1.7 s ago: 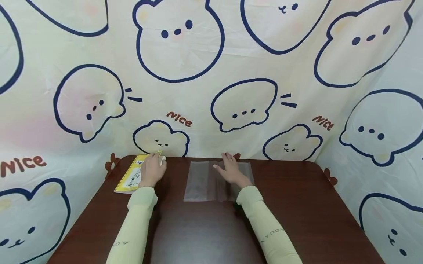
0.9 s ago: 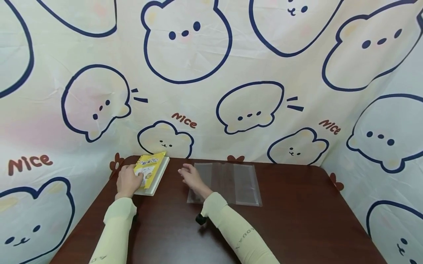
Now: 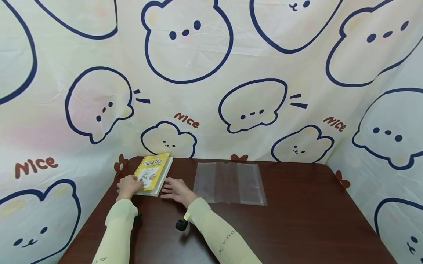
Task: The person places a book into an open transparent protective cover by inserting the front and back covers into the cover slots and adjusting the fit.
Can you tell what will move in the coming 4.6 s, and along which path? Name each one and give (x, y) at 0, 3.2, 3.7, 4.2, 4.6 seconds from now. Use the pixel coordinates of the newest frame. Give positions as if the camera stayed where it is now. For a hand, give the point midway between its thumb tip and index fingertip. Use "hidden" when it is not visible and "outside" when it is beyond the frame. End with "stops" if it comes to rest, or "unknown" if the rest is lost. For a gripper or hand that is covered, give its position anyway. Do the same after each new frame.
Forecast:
yellow paperback book: (151, 175) (158, 170) (166, 169) (175, 167) (182, 166)
right hand: (161, 179) (167, 179) (174, 173) (182, 171) (190, 171)

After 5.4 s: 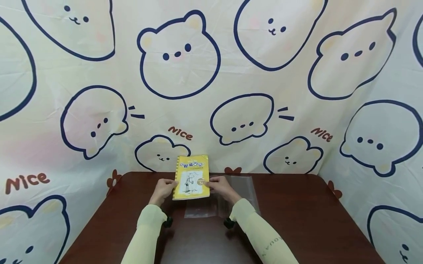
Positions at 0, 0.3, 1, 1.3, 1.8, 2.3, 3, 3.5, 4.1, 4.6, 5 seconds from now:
yellow paperback book: (192, 177) (199, 178) (209, 179) (214, 180) (220, 180) (226, 182) (232, 187) (236, 188) (240, 190) (239, 193) (238, 194)
left hand: (172, 183) (179, 183) (190, 184) (194, 185) (200, 186) (206, 188) (213, 192) (217, 194) (220, 196) (219, 202) (219, 203)
right hand: (200, 182) (207, 183) (218, 186) (222, 186) (229, 186) (235, 188) (242, 193) (245, 194) (249, 197) stops

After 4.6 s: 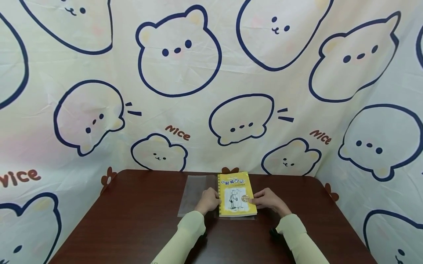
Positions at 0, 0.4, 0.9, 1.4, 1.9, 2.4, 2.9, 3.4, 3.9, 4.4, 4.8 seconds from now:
left hand: (216, 203) (216, 204) (217, 204) (218, 205) (217, 205) (206, 198) (199, 201) (198, 201) stops
right hand: (245, 200) (246, 201) (247, 201) (248, 204) (248, 203) (248, 203) (248, 195) (244, 185) (235, 175) (223, 173) (212, 179)

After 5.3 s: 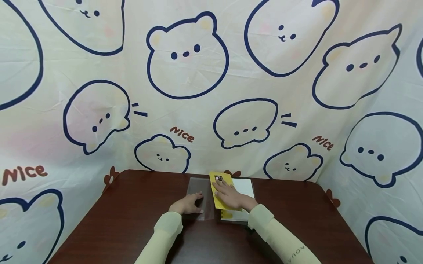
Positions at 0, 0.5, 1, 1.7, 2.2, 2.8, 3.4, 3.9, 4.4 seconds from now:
right hand: (210, 187) (206, 194) (207, 195) (209, 197) (208, 200) stops

